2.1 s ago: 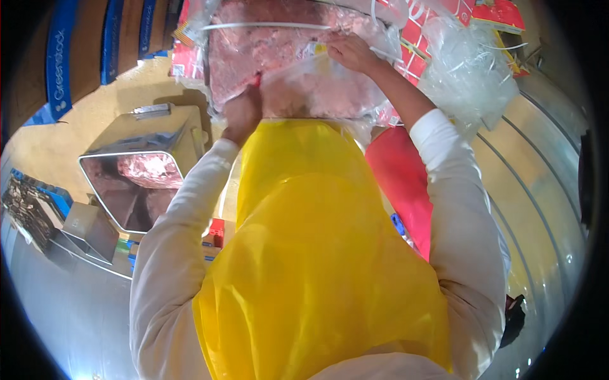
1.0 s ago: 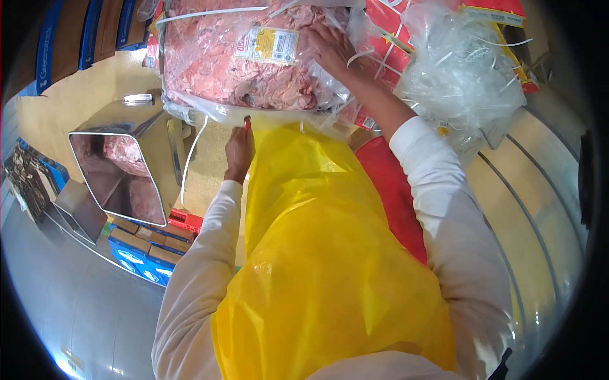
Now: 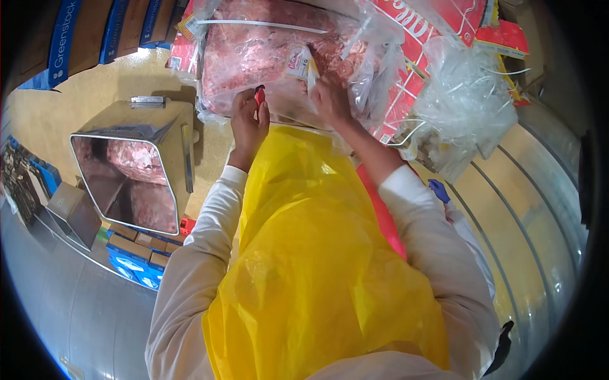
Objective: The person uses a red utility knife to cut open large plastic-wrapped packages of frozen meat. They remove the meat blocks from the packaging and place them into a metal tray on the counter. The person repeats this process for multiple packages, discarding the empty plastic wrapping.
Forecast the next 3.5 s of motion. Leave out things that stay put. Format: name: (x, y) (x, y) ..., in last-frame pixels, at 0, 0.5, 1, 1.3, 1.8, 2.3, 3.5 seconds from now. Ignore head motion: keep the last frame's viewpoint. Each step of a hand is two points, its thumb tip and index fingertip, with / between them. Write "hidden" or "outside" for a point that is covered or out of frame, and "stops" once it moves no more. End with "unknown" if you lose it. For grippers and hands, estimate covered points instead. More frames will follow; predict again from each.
red utility knife: (260, 96) (279, 120) (276, 120) (63, 145) (201, 182) (232, 338) (227, 136)
frozen meat block: (281, 62) (281, 62) (281, 62) (331, 61) stops
clear plastic meat bag with yellow label: (297, 65) (309, 90) (372, 90) (385, 81) (337, 160) (284, 253) (480, 94)
left hand: (266, 104)/(264, 104) (277, 127)/(274, 128) (276, 133)/(269, 137) (31, 129)/(74, 128) (198, 175)/(205, 181) outside/(168, 217) (237, 139)/(226, 136)
right hand: (316, 95)/(317, 91) (344, 91)/(342, 85) (388, 64)/(392, 60) (487, 42)/(483, 34) (416, 155)/(421, 143) (261, 272)/(213, 216) (454, 107)/(464, 105)

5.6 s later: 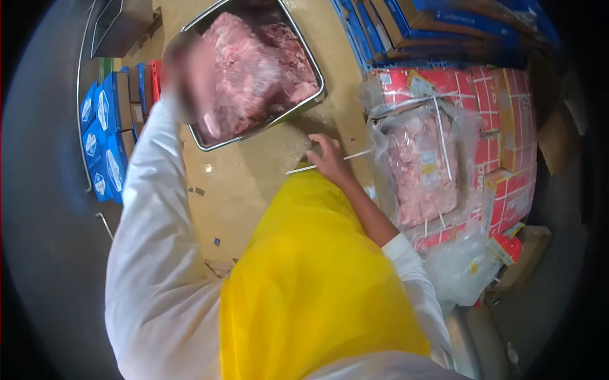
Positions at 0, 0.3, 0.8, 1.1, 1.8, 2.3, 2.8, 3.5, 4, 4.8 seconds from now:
red utility knife: hidden (297, 120) (401, 174) (425, 190) (365, 126) (389, 167) (395, 195) (373, 163) (368, 151) (389, 129)
frozen meat block: (238, 76) (240, 57) stops
clear plastic meat bag with yellow label: (427, 167) (427, 167) (427, 167) (427, 167) (427, 167) (417, 160) (428, 172) (413, 165) (417, 160) (420, 146)
left hand: (183, 62)/(181, 64) (297, 126)/(292, 120) (394, 173)/(393, 168) (419, 185)/(422, 183) (360, 127)/(356, 124) (388, 174)/(381, 172) (391, 197)/(390, 192) (371, 165)/(366, 169) (368, 153)/(361, 159) (396, 135)/(388, 134)
right hand: (312, 153)/(317, 138) (384, 191)/(386, 189) (392, 204)/(393, 204) (381, 213)/(383, 210) (400, 186)/(409, 180) (399, 182)/(399, 187) (440, 203)/(434, 207) (355, 203)/(358, 200) (403, 204)/(404, 202) (386, 155)/(407, 152)

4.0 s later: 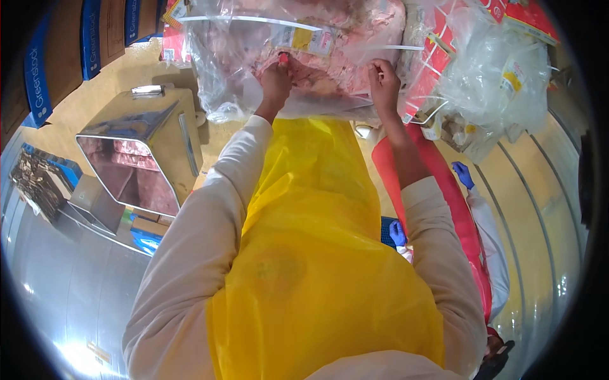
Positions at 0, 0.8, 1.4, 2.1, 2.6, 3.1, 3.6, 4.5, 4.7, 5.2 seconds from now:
red utility knife: (284, 60) (266, 26) (248, 68) (259, 91) (295, 109) (283, 101) (192, 145) (79, 118) outside hidden
clear plastic meat bag with yellow label: (303, 40) (287, 31) (308, 37) (282, 26) (345, 30) (354, 54) (319, 155) (451, 276) (461, 341) (534, 151)
left hand: (285, 62)/(289, 72) (278, 21)/(273, 28) (256, 72)/(254, 71) (265, 95)/(266, 90) (292, 115)/(294, 104) (285, 106)/(282, 102) (205, 145)/(202, 144) (150, 89)/(149, 103) (419, 331)/(375, 299) unknown
right hand: (372, 68)/(372, 64) (294, 49)/(306, 22) (322, 69)/(327, 58) (276, 31)/(278, 24) (361, 56)/(357, 38) (368, 63)/(372, 65) (436, 80)/(425, 79) (499, 223)/(500, 204) (413, 317)/(464, 243) unknown

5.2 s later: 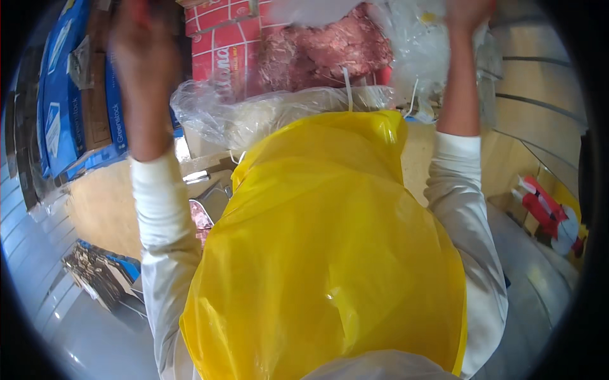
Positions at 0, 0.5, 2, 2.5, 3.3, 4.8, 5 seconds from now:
red utility knife: (139, 11) (269, 70) (210, 94) (48, 160) (110, 15) (280, 120) (280, 131)
clear plastic meat bag with yellow label: (319, 11) (422, 56) (436, 19) (436, 19) hidden hidden hidden
brown cardboard box tray: (281, 112) (296, 94) (302, 89) (147, 58) outside hidden hidden
clear outer plastic wrap: (233, 114) (288, 87) (359, 36) (474, 43) (425, 30) stops
crumpled clear plastic sheet: hidden hidden hidden (379, 88) (399, 78) hidden outside
left hand: (178, 22)/(176, 7) (261, 76)/(263, 70) (214, 91)/(208, 91) (56, 153)/(56, 144) outside (283, 123)/(283, 125) (283, 133)/(282, 134)
right hand: outside (399, 108)/(415, 105) (423, 37)/(412, 27) (530, 53)/(535, 55) (403, 65)/(408, 52) unknown

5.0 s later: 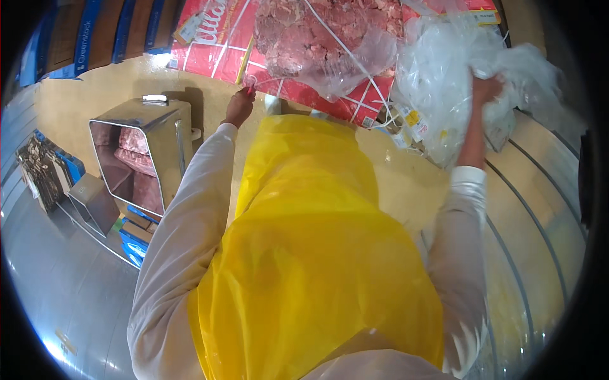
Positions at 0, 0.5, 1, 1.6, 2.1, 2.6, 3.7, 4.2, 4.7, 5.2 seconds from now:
red utility knife: (250, 88) (255, 109) (261, 130) (322, 44) (233, 106) (246, 115) (247, 126) (235, 121) (127, 196) (90, 164)
frozen meat block: (325, 33) (325, 33) (325, 33) (325, 33) (325, 33) (325, 33) (312, 81) (298, 98) (182, 163) (122, 156)
crumpled clear plastic sheet: (528, 81) (497, 62) hidden hidden hidden hidden hidden hidden hidden hidden
clear plastic scrap with white strap: (354, 65) (354, 65) (299, 83) (204, 49) hidden (512, 68) hidden hidden hidden hidden
left hand: (252, 92)/(251, 92) (263, 90)/(264, 82) (264, 132)/(266, 129) (324, 68)/(319, 61) (249, 114)/(252, 104) (253, 113)/(256, 114) (251, 117)/(255, 119) (235, 118)/(240, 122) (127, 189)/(132, 190) (94, 160)/(91, 161)
right hand: (463, 64)/(497, 70) (318, 107)/(345, 89) (321, 107)/(319, 101) (277, 94)/(275, 79) (559, 89)/(564, 90) (471, 82)/(494, 91) (359, 45)/(368, 37) (352, 60)/(353, 61) (229, 132)/(231, 129) (222, 141)/(224, 132)

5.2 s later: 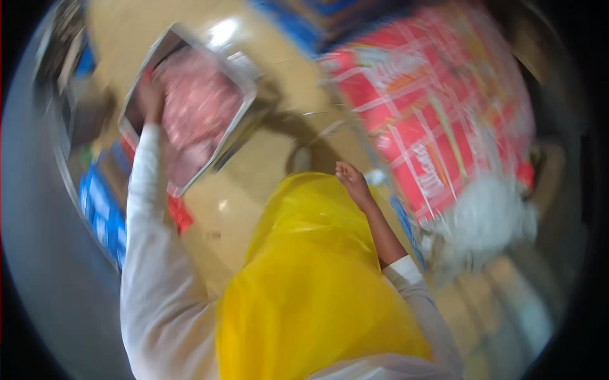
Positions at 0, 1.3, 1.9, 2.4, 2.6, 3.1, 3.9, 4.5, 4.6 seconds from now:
red utility knife: (149, 72) (493, 57) (488, 69) (483, 82) outside (434, 3) (469, 68) (347, 89) (339, 88)
red Allana meat carton: (485, 66) (523, 62) (495, 40) (520, 53) (448, 40) (432, 64) (502, 100) (444, 97) (439, 96)
left hand: (159, 73)/(151, 70) (491, 58)/(493, 56) (512, 56)/(507, 51) (482, 72)/(486, 74) (452, 0)/outside (436, 6)/outside (469, 71)/(464, 64) (353, 96)/(351, 94) (342, 92)/(339, 90)
right hand: (340, 175)/(340, 166) (496, 119)/(506, 125) (496, 122)/(506, 125) (498, 124)/(507, 124) (496, 123)/(506, 124) (497, 119)/(507, 121) (440, 140)/(444, 138) (426, 145)/(427, 146) (416, 145)/(426, 149)

